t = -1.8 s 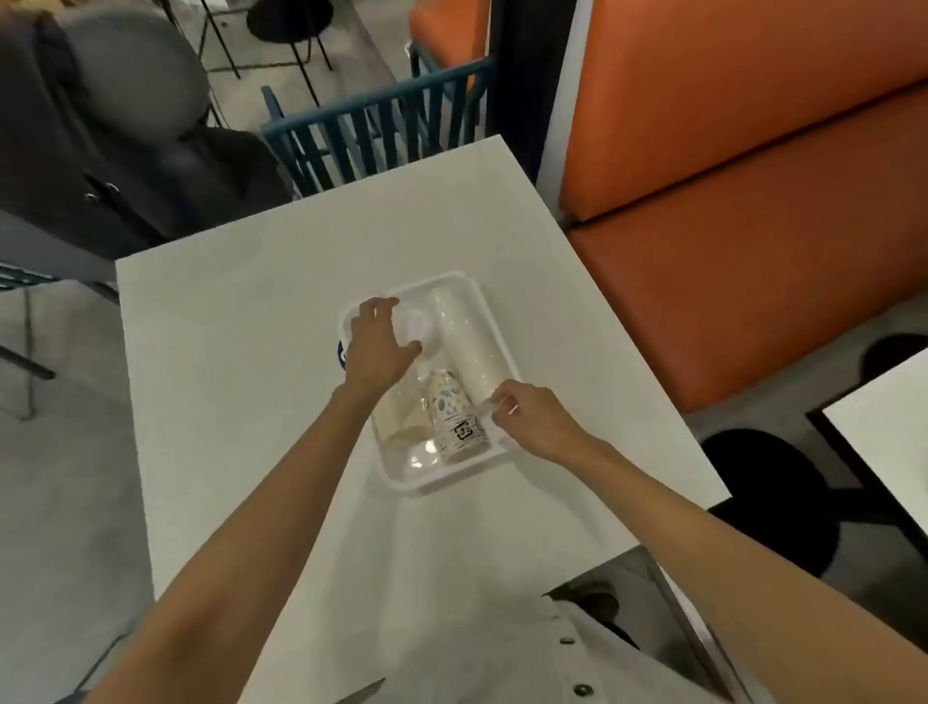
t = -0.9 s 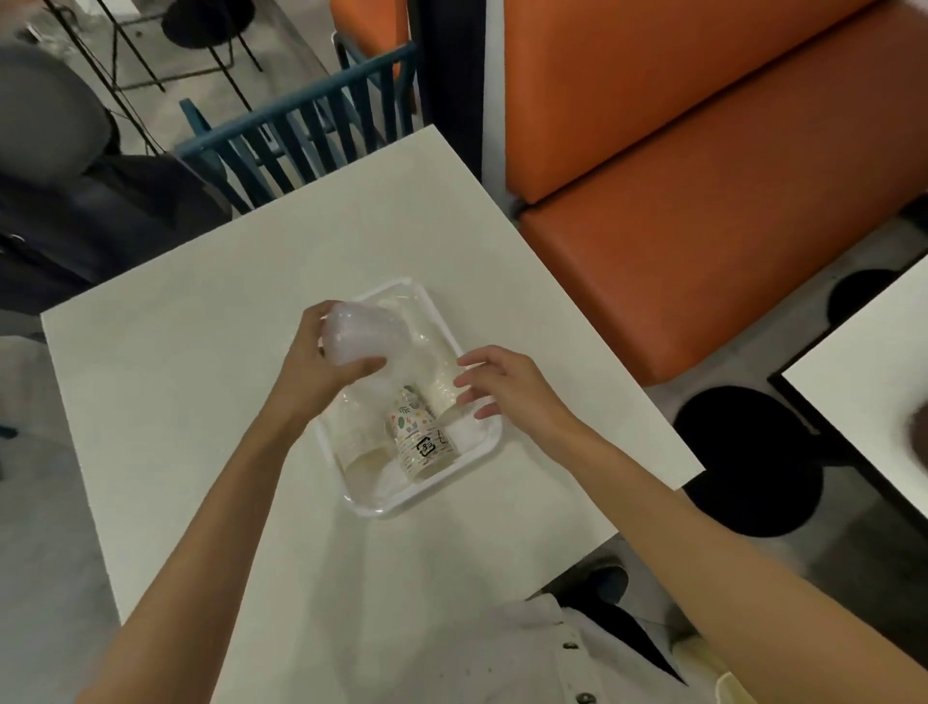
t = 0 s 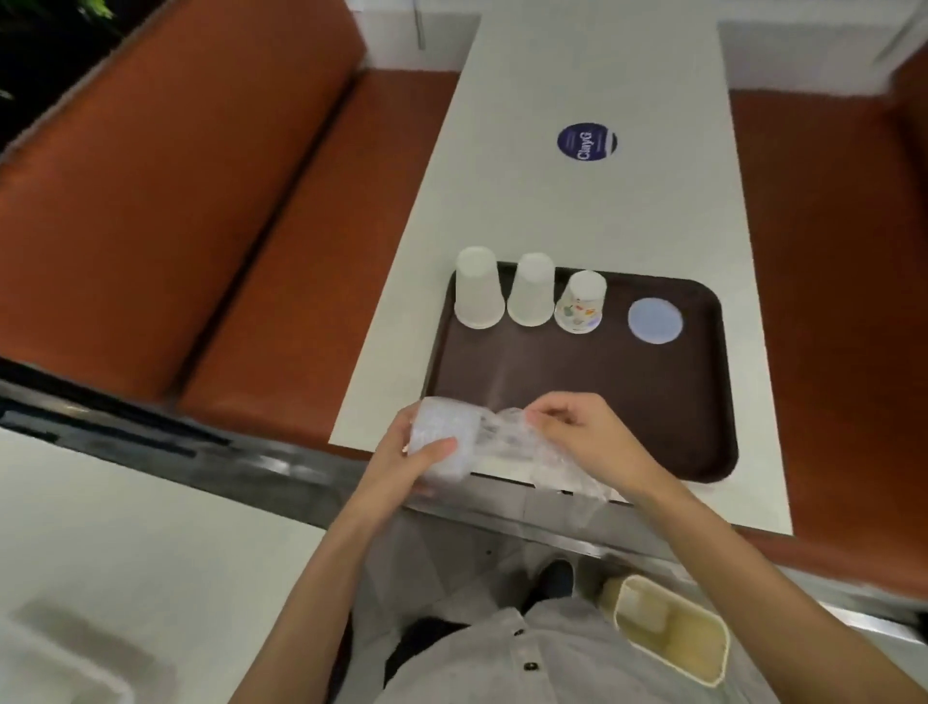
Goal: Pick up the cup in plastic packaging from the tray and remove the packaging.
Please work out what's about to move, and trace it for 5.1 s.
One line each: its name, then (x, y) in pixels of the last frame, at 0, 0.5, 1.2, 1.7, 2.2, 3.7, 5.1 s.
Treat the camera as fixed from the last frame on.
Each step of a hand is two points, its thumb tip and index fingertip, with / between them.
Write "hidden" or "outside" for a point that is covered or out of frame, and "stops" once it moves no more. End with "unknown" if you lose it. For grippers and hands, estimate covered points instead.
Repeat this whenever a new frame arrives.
stack of white plastic lids: (442, 437) (508, 373) (536, 377) (547, 391) (550, 405) (675, 406) (686, 398)
clear plastic lid bag: (508, 440) (587, 362) (607, 390) (601, 414) (602, 424) (536, 387) (593, 427)
left hand: (455, 440)/(438, 407) (526, 376)/(497, 337) (555, 386)/(521, 338) (538, 373)/(537, 349) (530, 394)/(535, 379) (463, 370)/(468, 361) (549, 376)/(564, 364)
right hand: (526, 419)/(521, 435) (673, 343)/(626, 354) (664, 414)/(661, 408) (617, 437)/(600, 431) (577, 407)/(575, 419) (690, 398)/(714, 421) (673, 422)/(694, 361)

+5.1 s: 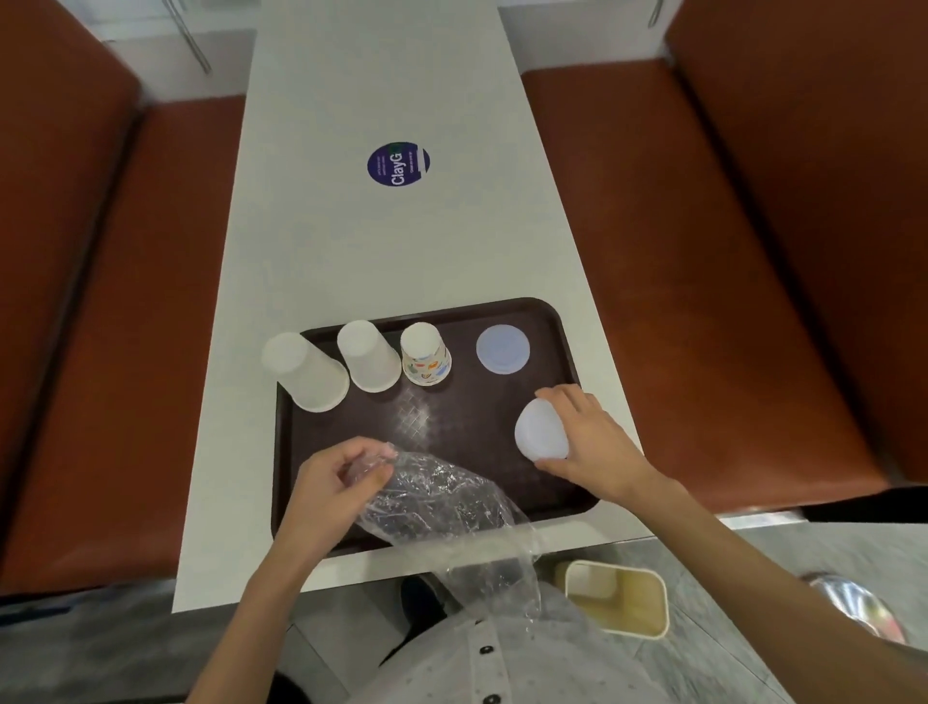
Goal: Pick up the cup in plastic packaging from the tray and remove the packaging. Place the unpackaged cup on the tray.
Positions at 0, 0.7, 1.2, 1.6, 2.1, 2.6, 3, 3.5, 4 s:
clear plastic lid bag: (447, 515) (467, 487) (538, 281) (480, 263) (494, 291) stops
left hand: (391, 468)/(398, 457) (409, 439)/(418, 427) (446, 281)/(415, 232) (446, 367)/(455, 350) (436, 371)/(444, 359) (265, 627)/(277, 602) outside outside outside
right hand: (534, 462)/(539, 392) (528, 466)/(541, 371) (555, 279)/(544, 265) (500, 259)/(484, 241) (480, 300)/(468, 275) (327, 606)/(327, 622) outside outside outside

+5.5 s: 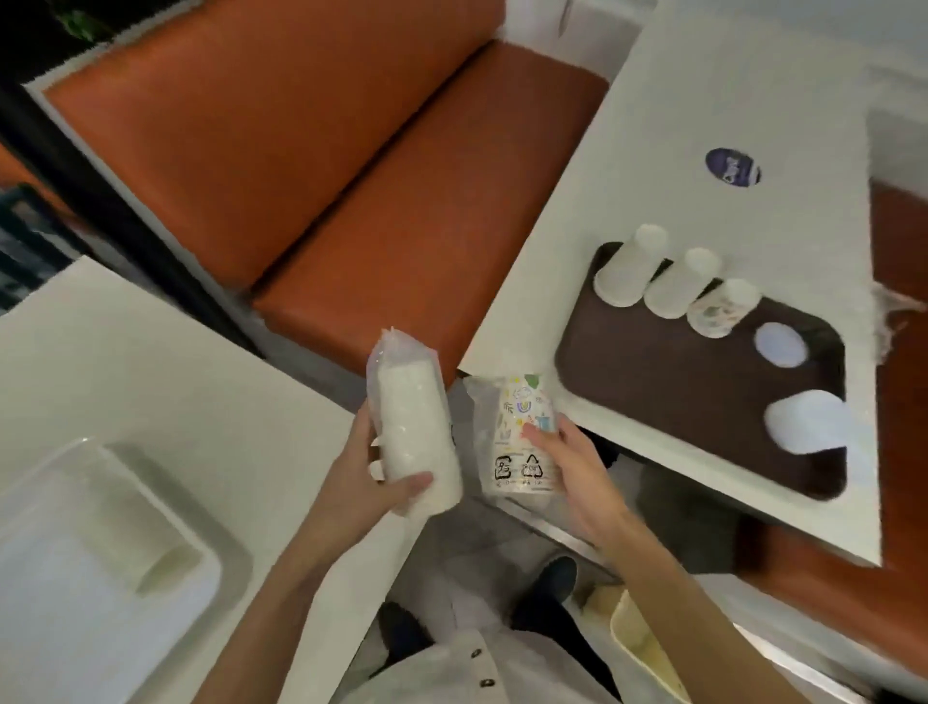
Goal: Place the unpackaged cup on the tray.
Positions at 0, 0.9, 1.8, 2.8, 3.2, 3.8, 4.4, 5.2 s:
stack of colorful patterned paper cups: (523, 433) (733, 402) (796, 356) (766, 330) (771, 345) (807, 336) (830, 364) (884, 344)
clear plastic sleeve with recycling marks: (512, 447) (727, 406) (809, 348) (869, 370) (856, 391) (846, 386) (835, 389) (832, 312)
stack of white paper cups in plastic sleeve: (415, 428) (698, 320) stops
left hand: (437, 478)/(392, 393) (620, 390)/(598, 333) (825, 324)/(813, 333) (800, 310)/(762, 303) (802, 306)/(774, 308) (804, 293)/(765, 293) (825, 304)/(798, 292) (837, 195)/(842, 198)
right hand: (520, 433)/(520, 417) (782, 376)/(736, 388) (911, 382)/(904, 369) outside outside/(908, 389) (902, 395)/(909, 368) (914, 396)/(867, 390) outside/(905, 346)

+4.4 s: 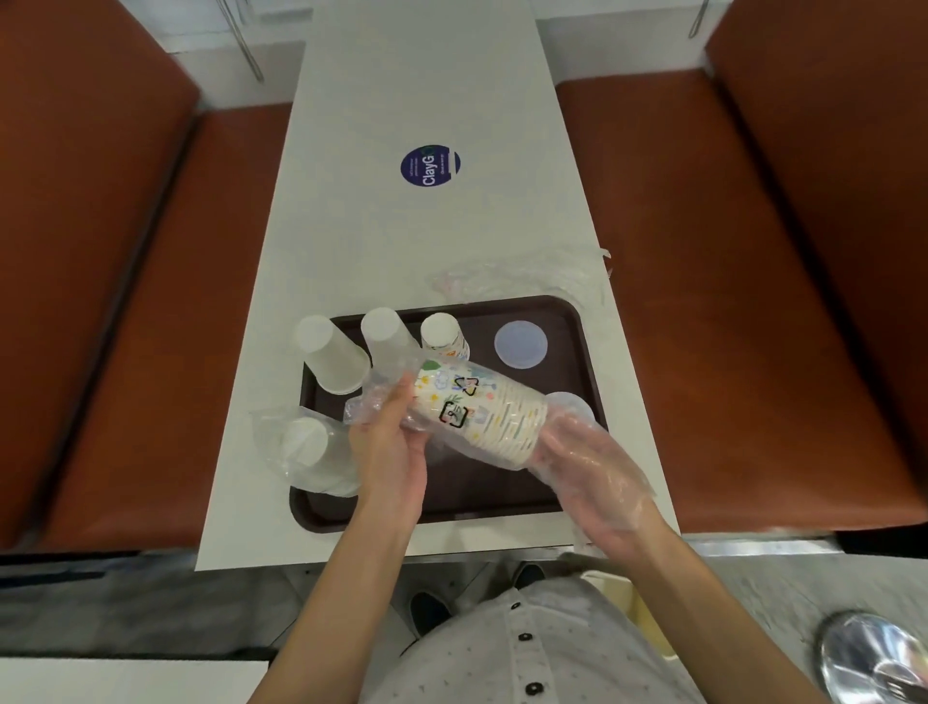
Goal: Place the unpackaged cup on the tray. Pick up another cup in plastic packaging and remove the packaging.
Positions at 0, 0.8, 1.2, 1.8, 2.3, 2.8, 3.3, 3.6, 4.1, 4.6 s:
stack of colorful patterned paper cups: (478, 412) (473, 400) (507, 401) (542, 402) (499, 354) (469, 338) (480, 384) (498, 434) (459, 422) (452, 423)
clear plastic sleeve with recycling marks: (500, 430) (432, 384) (399, 380) (346, 374) (432, 470) (419, 470) (395, 478) (448, 458) (367, 487) (466, 298)
left hand: (416, 376)/(407, 360) (311, 299)/(324, 295) unknown
right hand: (537, 429)/(523, 419) (525, 398)/(499, 387) unknown

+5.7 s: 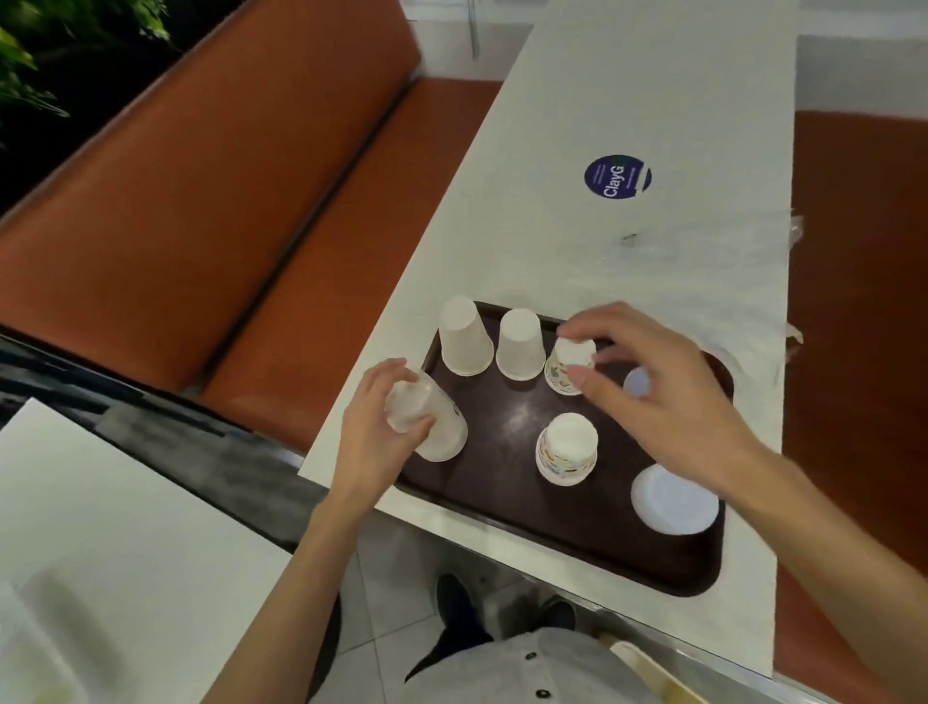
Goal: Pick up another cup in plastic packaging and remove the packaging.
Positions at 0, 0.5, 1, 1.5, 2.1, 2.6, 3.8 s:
stack of white paper cups in plastic sleeve: (426, 417) (392, 444) (370, 431) (330, 412) (252, 401) (257, 411) (302, 403)
left hand: (435, 419)/(420, 378) (354, 424)/(361, 409) (341, 417)/(341, 398) (301, 402)/(315, 384) (250, 390)/(255, 371) (258, 399)/(274, 373) (296, 373)/(304, 363)
right hand: (572, 370)/(561, 339) (442, 463)/(426, 436) (439, 437)/(425, 428) (484, 380)/(490, 370) (449, 400)/(463, 409) (474, 418)/(477, 455) (486, 484)/(433, 459)

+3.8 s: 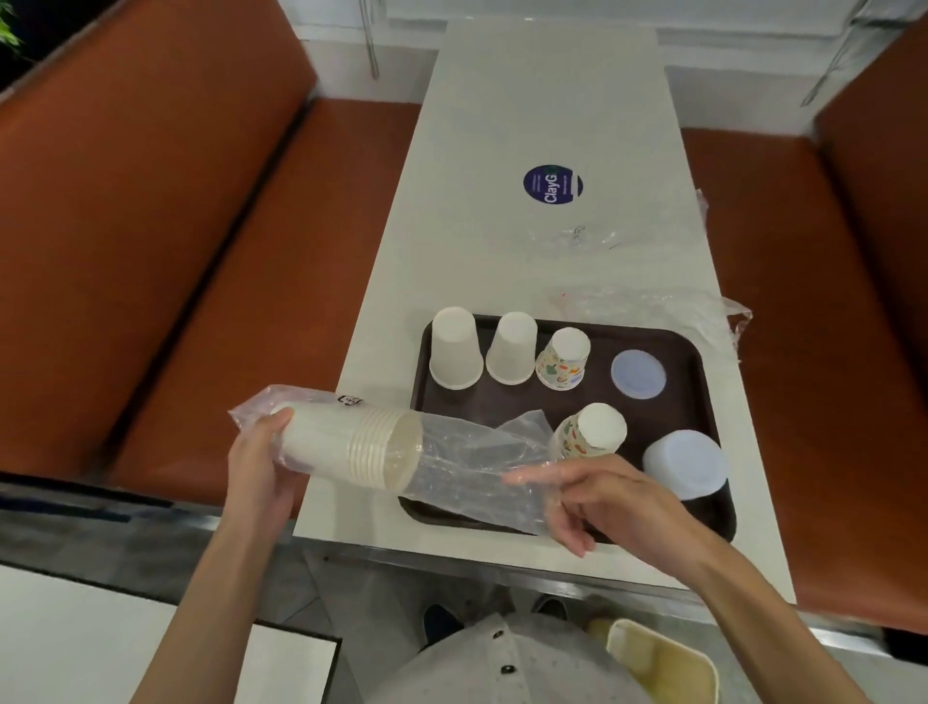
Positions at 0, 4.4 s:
stack of white paper cups in plastic sleeve: (351, 441) (377, 453)
left hand: (287, 416)/(289, 404) (236, 360)/(272, 368)
right hand: (564, 486)/(506, 473) (456, 468)/(430, 457)

